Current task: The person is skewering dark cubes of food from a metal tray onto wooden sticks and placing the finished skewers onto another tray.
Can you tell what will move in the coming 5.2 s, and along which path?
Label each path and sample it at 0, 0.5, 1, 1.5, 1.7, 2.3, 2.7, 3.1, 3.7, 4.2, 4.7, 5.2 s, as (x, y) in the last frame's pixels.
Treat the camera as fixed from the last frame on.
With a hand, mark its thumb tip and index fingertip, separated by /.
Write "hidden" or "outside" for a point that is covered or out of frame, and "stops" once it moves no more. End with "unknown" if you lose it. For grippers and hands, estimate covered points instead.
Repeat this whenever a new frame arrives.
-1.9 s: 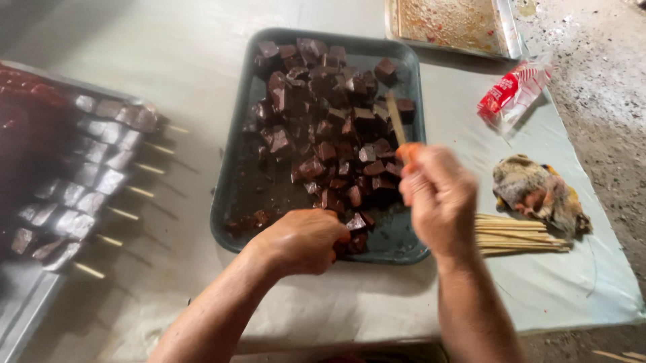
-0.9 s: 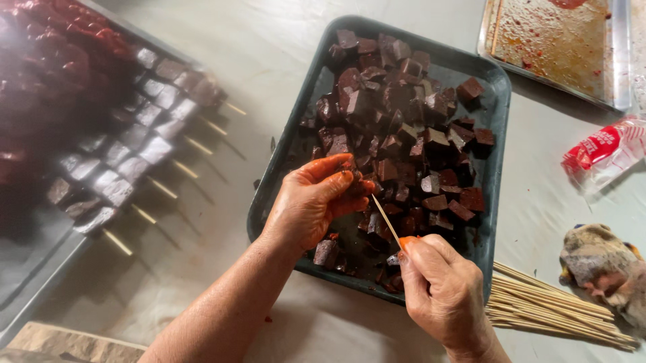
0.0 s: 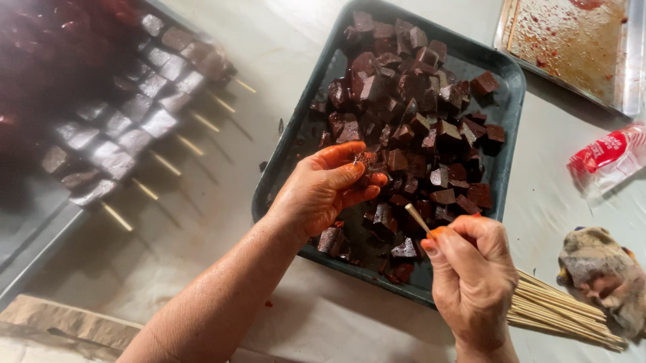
wooden skewer: (431, 235) (403, 245) (396, 246) (415, 258) (433, 268) (409, 239) (404, 239) (401, 239) (392, 232) (413, 185) (418, 184) (399, 194)
rough, porous dark red cube: (367, 166) (358, 164) (359, 166) (354, 163) (341, 144) (361, 159) (366, 168) (376, 173) (336, 138) (420, 207) (425, 203) (408, 215)
smooth reddish-brown cube: (331, 240) (331, 240) (331, 240) (331, 240) (331, 240) (331, 240) (331, 240) (331, 240) (331, 240) (335, 212) (339, 184) (343, 157)
left hand: (356, 161)/(364, 146) (349, 154)/(355, 145) (351, 153)/(355, 146) (346, 151)/(351, 145) (331, 130)/(336, 126) (349, 147)/(357, 140) (358, 153)/(362, 144) (371, 163)/(376, 150) (331, 128)/(335, 117) (395, 222)/(366, 214) (347, 257)/(344, 264) (342, 131)/(355, 135)
right hand: (424, 241)/(427, 239) (406, 252)/(405, 250) (399, 252)/(394, 244) (424, 249)/(411, 233) (431, 258)/(431, 244) (411, 248)/(411, 242) (407, 249)/(406, 244) (406, 251)/(404, 244) (405, 254)/(399, 244) (428, 234)/(428, 233) (438, 230)/(438, 225) (428, 243)/(428, 241)

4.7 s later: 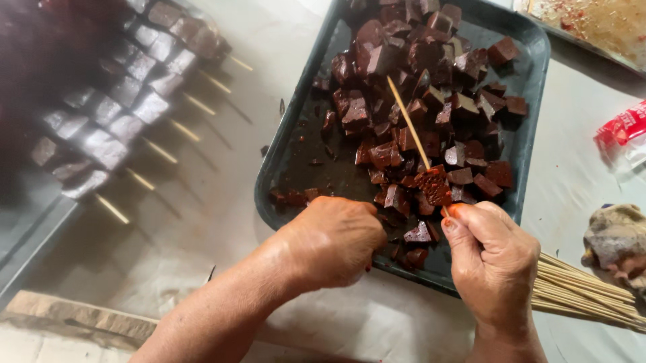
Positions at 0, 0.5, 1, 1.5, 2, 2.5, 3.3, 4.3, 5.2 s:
wooden skewer: (427, 165) (406, 177) (391, 194) (394, 198) (391, 193) (389, 171) (500, 113) (473, 121) (436, 140)
rough, porous dark red cube: (435, 187) (416, 200) (405, 215) (409, 218) (403, 215) (398, 194) (506, 152) (482, 155) (451, 171)
smooth reddish-brown cube: (342, 170) (345, 140) (328, 112) (327, 113) (342, 122) (381, 153) (502, 110) (473, 117) (434, 135)
left hand: (353, 246)/(351, 252) (343, 113)/(358, 117) (314, 94)/(328, 96) (311, 98)/(325, 96) (335, 103)/(344, 99) (374, 131)/(381, 126) (380, 204)/(397, 199) (403, 230)/(417, 231) (357, 113)/(367, 96)
right hand: (450, 215)/(450, 209) (439, 229)/(439, 227) (428, 243)/(428, 240) (435, 246)/(433, 237) (426, 248)/(424, 238) (420, 225)/(418, 216) (520, 191)/(517, 183) (499, 190)/(498, 182) (477, 202)/(477, 196)

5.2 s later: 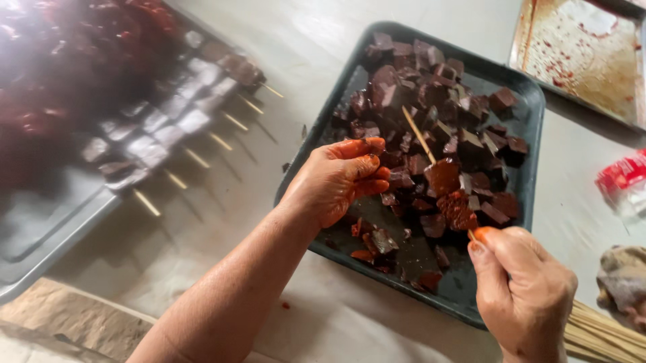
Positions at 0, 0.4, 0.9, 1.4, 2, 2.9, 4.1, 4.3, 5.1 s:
wooden skewer: (444, 184) (433, 192) (413, 204) (417, 205) (421, 207) (417, 202) (468, 185) (462, 186) (463, 183)
rough, porous dark red cube: (457, 211) (450, 217) (432, 228) (436, 230) (440, 233) (435, 231) (481, 216) stops
smooth reddish-brown cube: (442, 178) (431, 187) (410, 200) (415, 201) (419, 203) (415, 200) (468, 182) (460, 183) (461, 180)
thin dark brown food piece: (371, 147) (357, 136) (365, 133) (370, 138) (370, 139) (378, 142) (455, 158) (447, 162) (449, 158)
left hand: (375, 156)/(384, 143) (365, 132)/(366, 127) (347, 126)/(356, 125) (352, 130)/(361, 123) (351, 130)/(358, 126) (357, 128)/(368, 127) (336, 221)/(336, 209) (340, 209)/(344, 213) (358, 233)/(378, 235)
right hand: (481, 240)/(481, 234) (472, 245)/(474, 239) (458, 254)/(460, 250) (462, 259)/(463, 251) (469, 262)/(468, 255) (457, 260)/(461, 254) (501, 245)/(503, 239) stops

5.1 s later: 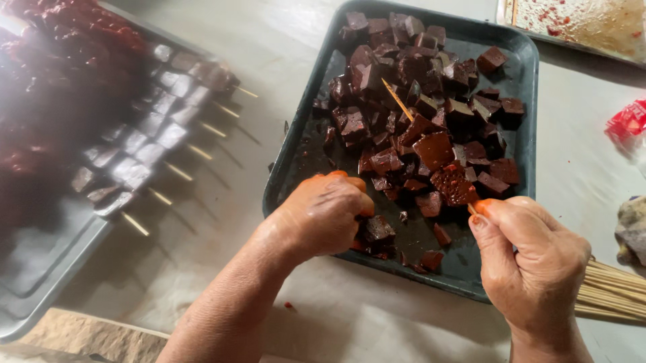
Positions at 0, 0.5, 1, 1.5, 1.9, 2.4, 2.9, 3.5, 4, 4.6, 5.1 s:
wooden skewer: (437, 154) (430, 155) (420, 160) (412, 167) (438, 149) (436, 147) (435, 148) (437, 147) (436, 150) (438, 148) (402, 177)
rough, porous dark red cube: (455, 186) (449, 185) (440, 190) (432, 195) (457, 179) (454, 178) (454, 179) (456, 177) (455, 179) (457, 179) (426, 202)
smooth reddish-brown cube: (434, 151) (428, 152) (418, 157) (410, 164) (436, 146) (433, 144) (433, 145) (434, 144) (432, 145) (435, 145) (398, 175)
thin dark brown food piece: (418, 130) (412, 132) (402, 139) (393, 146) (420, 124) (418, 124) (417, 125) (418, 125) (418, 126) (420, 125) (378, 157)
glossy dark brown chunk: (378, 229) (375, 197) (371, 166) (336, 137) (374, 162) (389, 168) hidden hidden hidden hidden hidden
speckled dark brown cube: hidden hidden hidden hidden hidden hidden hidden hidden hidden (371, 176) (326, 125)
left hand: (342, 221)/(364, 220) (372, 227)/(377, 220) (364, 166)/(377, 151) (328, 127)/(337, 119) (369, 173)/(367, 162) (356, 186)/(366, 174) (347, 172)/(364, 163) (356, 214)/(373, 211) (412, 204)/(426, 170) (376, 175)/(382, 154) (310, 112)/(330, 108)
right hand: (481, 211)/(483, 208) (475, 210)/(477, 207) (467, 214)/(468, 212) (463, 222)/(463, 217) (484, 207)/(484, 202) (481, 205)/(482, 201) (482, 203)/(481, 203) (482, 204)/(483, 201) (481, 206)/(483, 203) (487, 209)/(488, 206) (457, 226)/(459, 221)

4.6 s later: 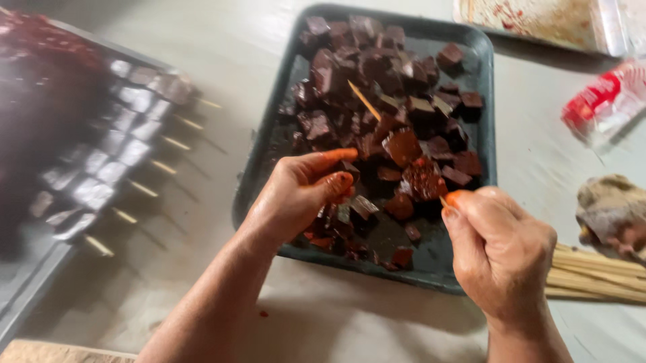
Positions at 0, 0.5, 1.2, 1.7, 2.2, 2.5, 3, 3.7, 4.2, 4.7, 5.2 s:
wooden skewer: (405, 150) (373, 180) (371, 184) (369, 184) (400, 153) (394, 157) (393, 162) (389, 163) (393, 162) (392, 159) (398, 158)
rough, porous dark red cube: (425, 178) (397, 202) (396, 207) (391, 207) (421, 179) (417, 185) (418, 188) (412, 188) (418, 188) (416, 184) (423, 184)
smooth reddish-brown cube: (402, 147) (370, 177) (369, 181) (367, 182) (397, 149) (392, 155) (391, 159) (386, 160) (391, 160) (390, 157) (396, 155)
thin dark brown food piece: (387, 128) (350, 162) (347, 167) (346, 168) (379, 131) (374, 139) (373, 142) (368, 144) (372, 143) (371, 141) (376, 139)
speckled dark brown cube: (345, 179) (299, 132) (302, 130) (320, 139) (363, 115) (357, 126) (355, 130) (350, 132) (355, 131) (353, 129) (359, 125)
left hand: (349, 179)/(355, 157) (281, 120)/(302, 116) (288, 120)/(303, 114) (303, 130)/(317, 118) (354, 176)/(359, 145) (347, 218)/(346, 208) (320, 149)/(330, 131) (372, 196)/(381, 192) (324, 154)/(332, 134) (324, 218)/(338, 219) (321, 222)/(340, 224)
right hand: (454, 206)/(454, 203) (428, 224)/(429, 219) (427, 228)/(426, 220) (421, 231)/(418, 226) (447, 207)/(444, 206) (446, 208)/(447, 201) (448, 211)/(447, 204) (441, 209)/(443, 205) (447, 212)/(447, 208) (446, 207)/(448, 204) (451, 207)/(452, 204)

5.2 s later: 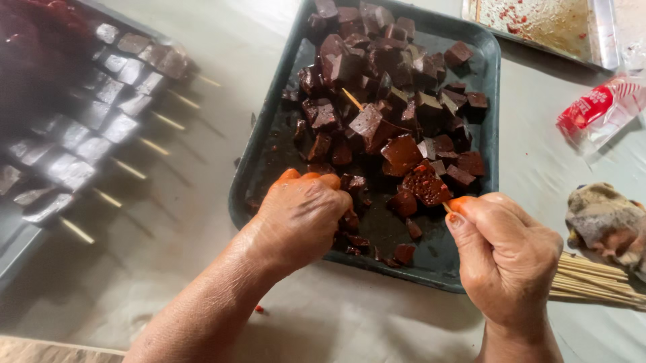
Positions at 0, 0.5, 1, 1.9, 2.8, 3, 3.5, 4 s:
wooden skewer: (404, 157) (391, 166) (384, 169) (379, 179) (367, 182) (366, 174) (388, 144) (519, 120)
rough, porous dark red cube: (427, 186) (413, 193) (407, 197) (402, 205) (391, 207) (391, 201) (406, 169) (525, 159)
smooth reddish-brown cube: (402, 154) (388, 163) (381, 167) (377, 178) (365, 180) (365, 173) (388, 144) (517, 122)
thin dark brown food piece: (383, 136) (369, 148) (361, 150) (355, 165) (345, 164) (345, 157) (422, 129) (515, 96)
speckled dark brown cube: (366, 121) (352, 134) (342, 137) (339, 151) (328, 150) (328, 143) (410, 110) (511, 70)
small dark brown cube: hidden hidden (322, 150) (307, 119) (312, 136) (311, 132) (404, 92) (515, 45)
left hand: (318, 218)/(337, 221) (343, 235)/(376, 240) (318, 139)/(327, 127) (283, 110)/(298, 106) (298, 120)/(300, 109) (302, 120)/(306, 111) (334, 92)/(337, 83) (309, 208)/(322, 207)
right hand: (454, 210)/(456, 208) (443, 214)/(445, 214) (440, 222)/(443, 213) (436, 227)/(436, 215) (419, 230)/(417, 222) (424, 230)/(421, 222) (432, 178)/(423, 173) (534, 194)/(530, 189)

